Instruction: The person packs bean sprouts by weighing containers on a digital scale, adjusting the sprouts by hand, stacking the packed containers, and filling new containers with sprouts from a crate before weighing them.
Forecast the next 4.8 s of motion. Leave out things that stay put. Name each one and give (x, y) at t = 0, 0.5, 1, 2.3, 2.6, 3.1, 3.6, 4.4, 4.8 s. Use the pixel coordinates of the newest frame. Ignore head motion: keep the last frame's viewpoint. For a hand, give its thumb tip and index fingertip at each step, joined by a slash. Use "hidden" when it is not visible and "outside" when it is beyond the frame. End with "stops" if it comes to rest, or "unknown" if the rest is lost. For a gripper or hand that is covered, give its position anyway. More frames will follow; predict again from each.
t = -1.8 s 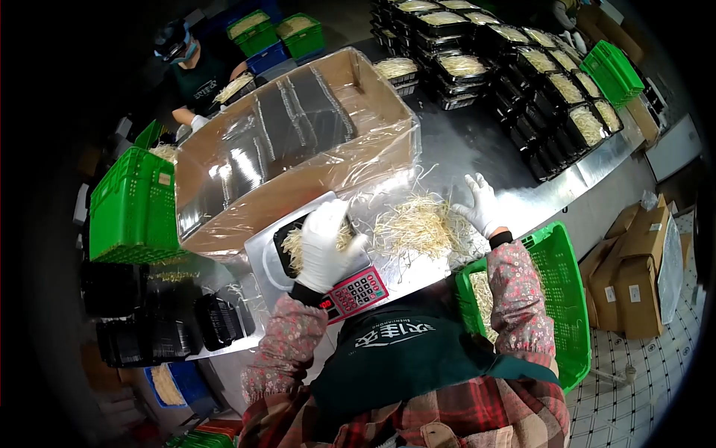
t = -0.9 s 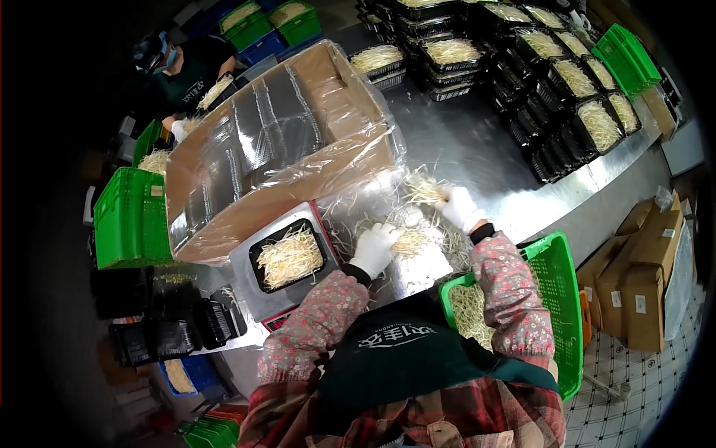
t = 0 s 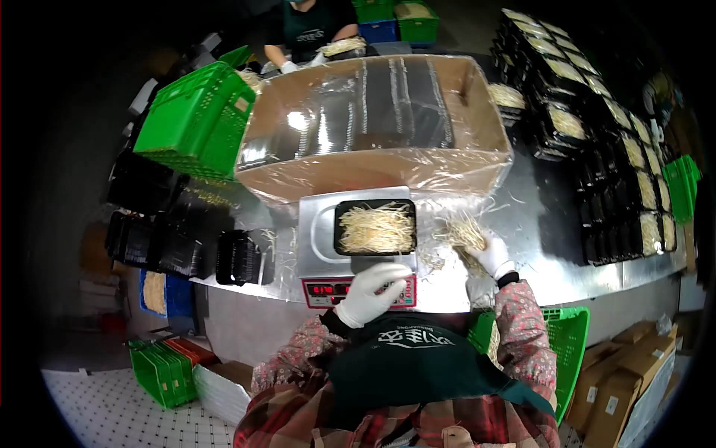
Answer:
handful of loose bean sprouts: (465, 234) (370, 231) hidden hidden hidden hidden hidden hidden hidden
left hand: (398, 282)/(403, 269) (351, 222)/(340, 198) (367, 229)/(366, 207) (349, 226)/(347, 205) (368, 240)/(360, 201) (383, 243)/(378, 205) (338, 244)/(329, 199) (392, 241)/(390, 207) (362, 251)/(335, 203)
right hand: (468, 246)/(477, 229) (367, 236)/(362, 208) (405, 236)/(410, 226) (392, 243)/(383, 206) (404, 249)/(410, 189) (441, 219)/(446, 214) (392, 234)/(386, 210) (430, 228)/(432, 224) (390, 213)/(388, 204)

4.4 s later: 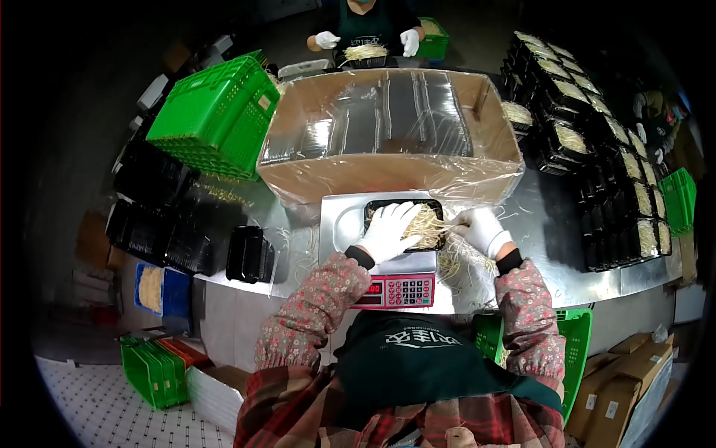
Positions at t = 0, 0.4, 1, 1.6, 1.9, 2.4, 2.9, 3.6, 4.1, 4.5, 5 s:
black plastic tray of bean sprouts: (404, 225) (404, 225) (404, 225) (404, 225) (405, 225) (403, 225) (377, 237) (410, 220) (416, 217) (413, 219) (409, 223)
left hand: (417, 239)/(417, 207) (391, 247)/(367, 199) (406, 245)/(392, 202) (391, 248)/(365, 203) (402, 250)/(378, 201) (407, 234)/(402, 205) (388, 255)/(373, 215) (404, 229)/(405, 211) (412, 222)/(419, 204) (416, 228)/(417, 207) (392, 203)/(386, 182)
right hand: (455, 227)/(456, 224) (425, 208)/(422, 200) (420, 218)/(399, 198) (415, 223)/(412, 212) (421, 213)/(420, 191) (397, 219)/(400, 212) (426, 215)/(427, 195) (437, 219)/(431, 201) (441, 217)/(445, 193) (423, 200)/(431, 170) (440, 156)/(438, 145)

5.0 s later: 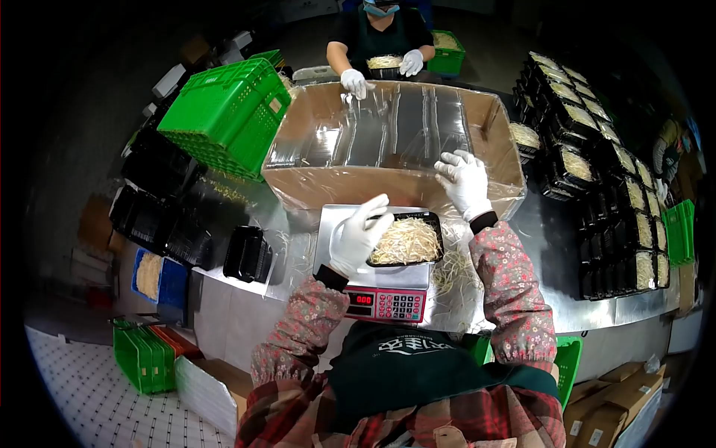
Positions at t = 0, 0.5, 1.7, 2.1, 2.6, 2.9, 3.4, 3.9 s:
black plastic tray of bean sprouts: (403, 240) (403, 240) (399, 242) (393, 236) (394, 233) (405, 253) (558, 224) (566, 212)
clear plastic lid: hidden (399, 207) (399, 241) (393, 235) (394, 232) (405, 252) (558, 223) (566, 211)
left hand: (388, 220)/(384, 198) (357, 197)/(359, 186) (369, 251)/(371, 250) (362, 245)/(360, 249) (383, 251)/(397, 260) (385, 262)/(389, 279) (423, 267)/(425, 277) (355, 238)/(333, 222)
right hand: (441, 176)/(439, 165) (417, 212)/(420, 185) (434, 243)/(438, 243) (424, 251)/(432, 253) (363, 221)/(376, 198) (412, 236)/(411, 231) (564, 234)/(564, 236) (555, 245)/(562, 243)

